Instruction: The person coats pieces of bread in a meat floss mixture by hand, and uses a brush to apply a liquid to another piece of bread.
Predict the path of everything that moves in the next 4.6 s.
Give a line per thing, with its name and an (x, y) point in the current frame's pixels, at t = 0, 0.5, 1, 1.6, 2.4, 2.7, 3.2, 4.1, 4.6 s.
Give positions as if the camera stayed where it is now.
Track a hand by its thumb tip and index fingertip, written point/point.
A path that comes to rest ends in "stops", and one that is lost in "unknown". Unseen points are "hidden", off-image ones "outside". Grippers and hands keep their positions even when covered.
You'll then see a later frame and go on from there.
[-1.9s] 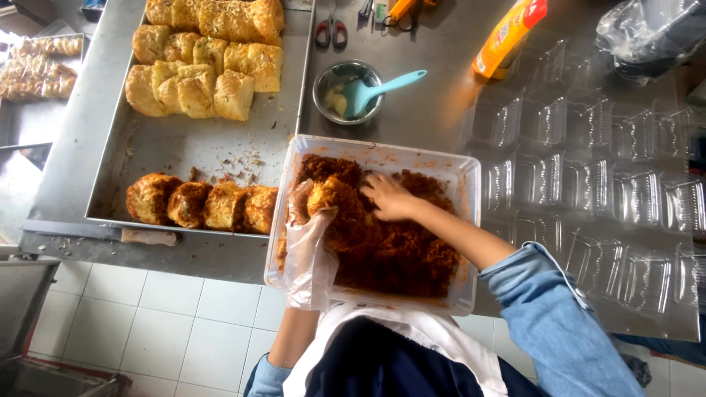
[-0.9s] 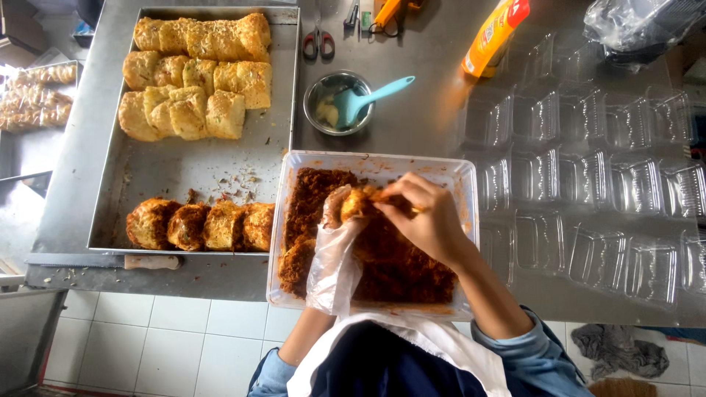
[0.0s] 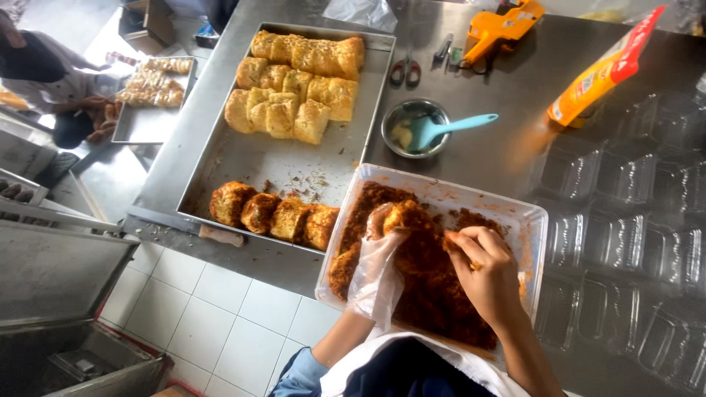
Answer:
floss-coated bread roll: (406, 228) (402, 227) (400, 225) (407, 220) (350, 179) (321, 171) (327, 181) stops
floss-coated bread roll: (343, 270) (343, 270) (343, 270) (343, 270) (343, 270) (343, 270) (343, 270) (369, 263) (406, 246)
left hand: (404, 234)/(392, 206) (392, 246)/(395, 232) (400, 238)/(396, 216) (384, 210)/(396, 201) (346, 180)/(344, 150) (333, 169)/(317, 147) (365, 213)/(354, 165) (367, 274)/(371, 258) (398, 267)/(404, 246)
right hand: (454, 249)/(451, 235) (435, 251)/(427, 240) (417, 257)/(417, 241) (417, 268)/(419, 246) (485, 246)/(490, 224) (486, 237)/(491, 221) (483, 240)/(489, 218) (400, 227)/(398, 203) (474, 240)/(457, 222)

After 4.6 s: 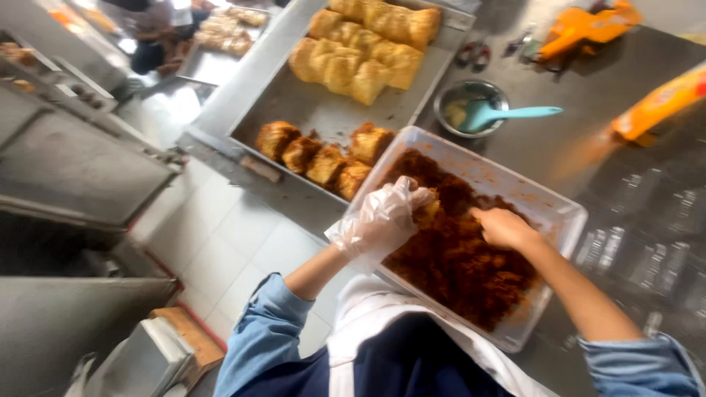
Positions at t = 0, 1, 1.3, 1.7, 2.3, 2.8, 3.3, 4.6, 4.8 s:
floss-coated bread roll: (425, 210) (436, 234) (431, 237) (431, 242) (432, 245) (430, 247) (438, 251) (443, 227) (443, 222)
left hand: (414, 221)/(425, 203) (450, 253)/(463, 203) (441, 251)/(449, 210) (442, 259)/(448, 207) (441, 266)/(450, 212) (443, 263)/(462, 219) (457, 267)/(476, 229) (450, 226)/(451, 209) (447, 198)/(438, 205)
right hand: (488, 232)/(475, 212) (468, 222)/(470, 217) (472, 219)/(470, 195) (528, 200)/(575, 146) (475, 215)/(481, 203) (473, 211)/(478, 209) (465, 215)/(468, 217) (490, 207)/(485, 192) (476, 208)/(480, 202)

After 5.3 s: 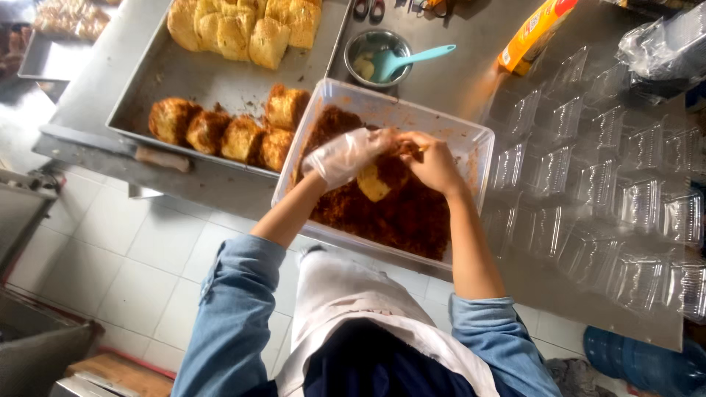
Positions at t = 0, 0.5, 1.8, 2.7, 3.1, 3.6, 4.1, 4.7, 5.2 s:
floss-coated bread roll: (382, 174) (372, 191) (371, 188) (381, 187) (391, 186) (392, 145) (436, 122) (375, 106) (377, 118)
left hand: (384, 151)/(400, 138) (397, 176)/(401, 163) (384, 172)/(387, 173) (413, 175)/(413, 135) (407, 217)/(418, 160) (400, 146)/(411, 114) (409, 113)/(419, 101) (370, 92)/(380, 89) (353, 87)/(377, 95)
right hand: (399, 162)/(392, 147) (412, 171)/(411, 165) (399, 173)/(406, 168) (413, 176)/(411, 163) (453, 161)/(450, 151) (432, 182)/(450, 137) (425, 153)/(509, 102) (377, 175)/(388, 147) (421, 140)/(420, 143)

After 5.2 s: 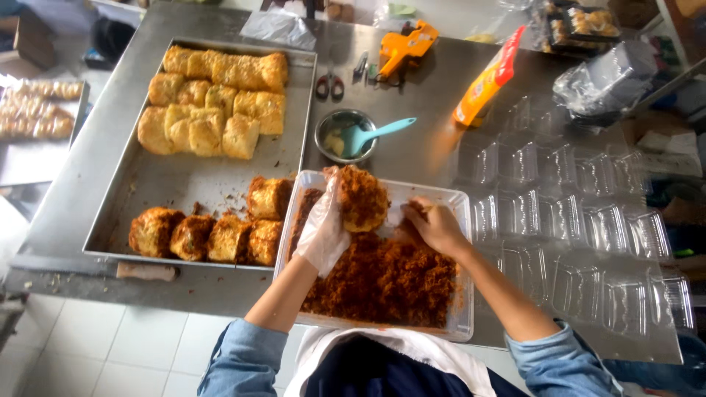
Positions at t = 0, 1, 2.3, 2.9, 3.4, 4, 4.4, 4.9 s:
floss-coated bread roll: (361, 200) (372, 216) (366, 204) (364, 202) (346, 197) (355, 194) (357, 197) (357, 204)
left hand: (336, 178)/(356, 176) (349, 191)/(380, 202) (355, 193)/(357, 193) (356, 202)/(353, 191) (320, 184)/(345, 182) (336, 179)/(333, 175) (346, 219)/(336, 179) (345, 193)/(353, 184)
right hand: (403, 211)/(402, 211) (379, 229)/(377, 208) (378, 227)/(373, 224) (375, 210)/(375, 198) (361, 239)/(368, 229) (397, 264)/(401, 252) (401, 199)/(398, 190) (359, 199)/(358, 185)

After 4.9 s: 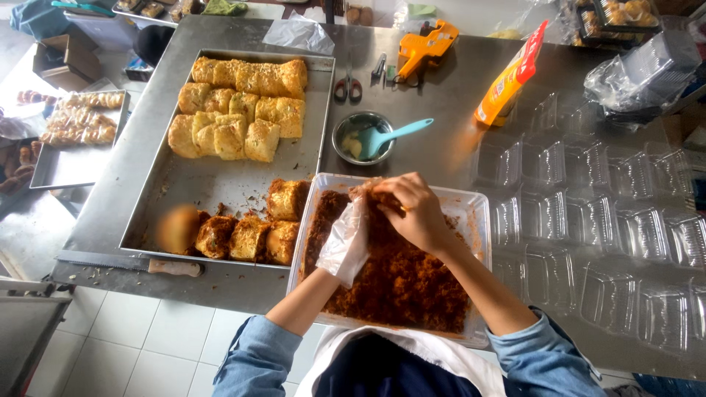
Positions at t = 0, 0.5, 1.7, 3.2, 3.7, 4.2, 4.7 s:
floss-coated bread roll: (377, 210) (390, 216) (393, 210) (375, 223) (370, 243) (368, 227) (392, 229)
left hand: (364, 198)/(373, 188) (377, 228)/(399, 192) (377, 194)/(388, 184) (372, 211)/(378, 194) (366, 232)/(381, 182) (367, 207)/(377, 211) (377, 204)/(391, 203)
right hand: (378, 205)/(377, 190) (408, 230)/(413, 209) (386, 245)/(386, 236) (396, 235)/(386, 209) (393, 234)/(384, 207) (383, 230)/(381, 209) (383, 240)/(382, 222)

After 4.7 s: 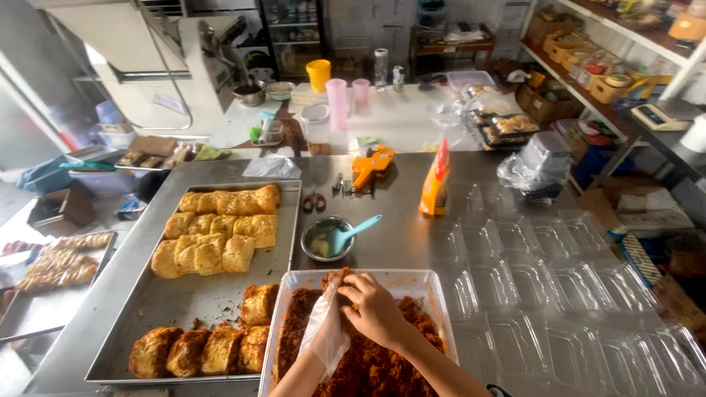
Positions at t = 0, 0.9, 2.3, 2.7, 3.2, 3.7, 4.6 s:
floss-coated bread roll: (346, 289) (362, 294) (386, 277) (298, 247) (210, 271) (215, 281) (215, 281)
left hand: (337, 278)/(351, 278) (356, 288)/(359, 283) (341, 323)/(340, 295) (303, 301)/(305, 290) (108, 335)/(123, 321) (176, 264)/(183, 253) (318, 299)/(321, 281)
right hand: (344, 308)/(341, 291) (365, 328)/(374, 241) (375, 293)/(406, 230) (287, 264)/(308, 194) (205, 288)/(193, 231) (259, 254)/(237, 214) (385, 303)/(370, 286)

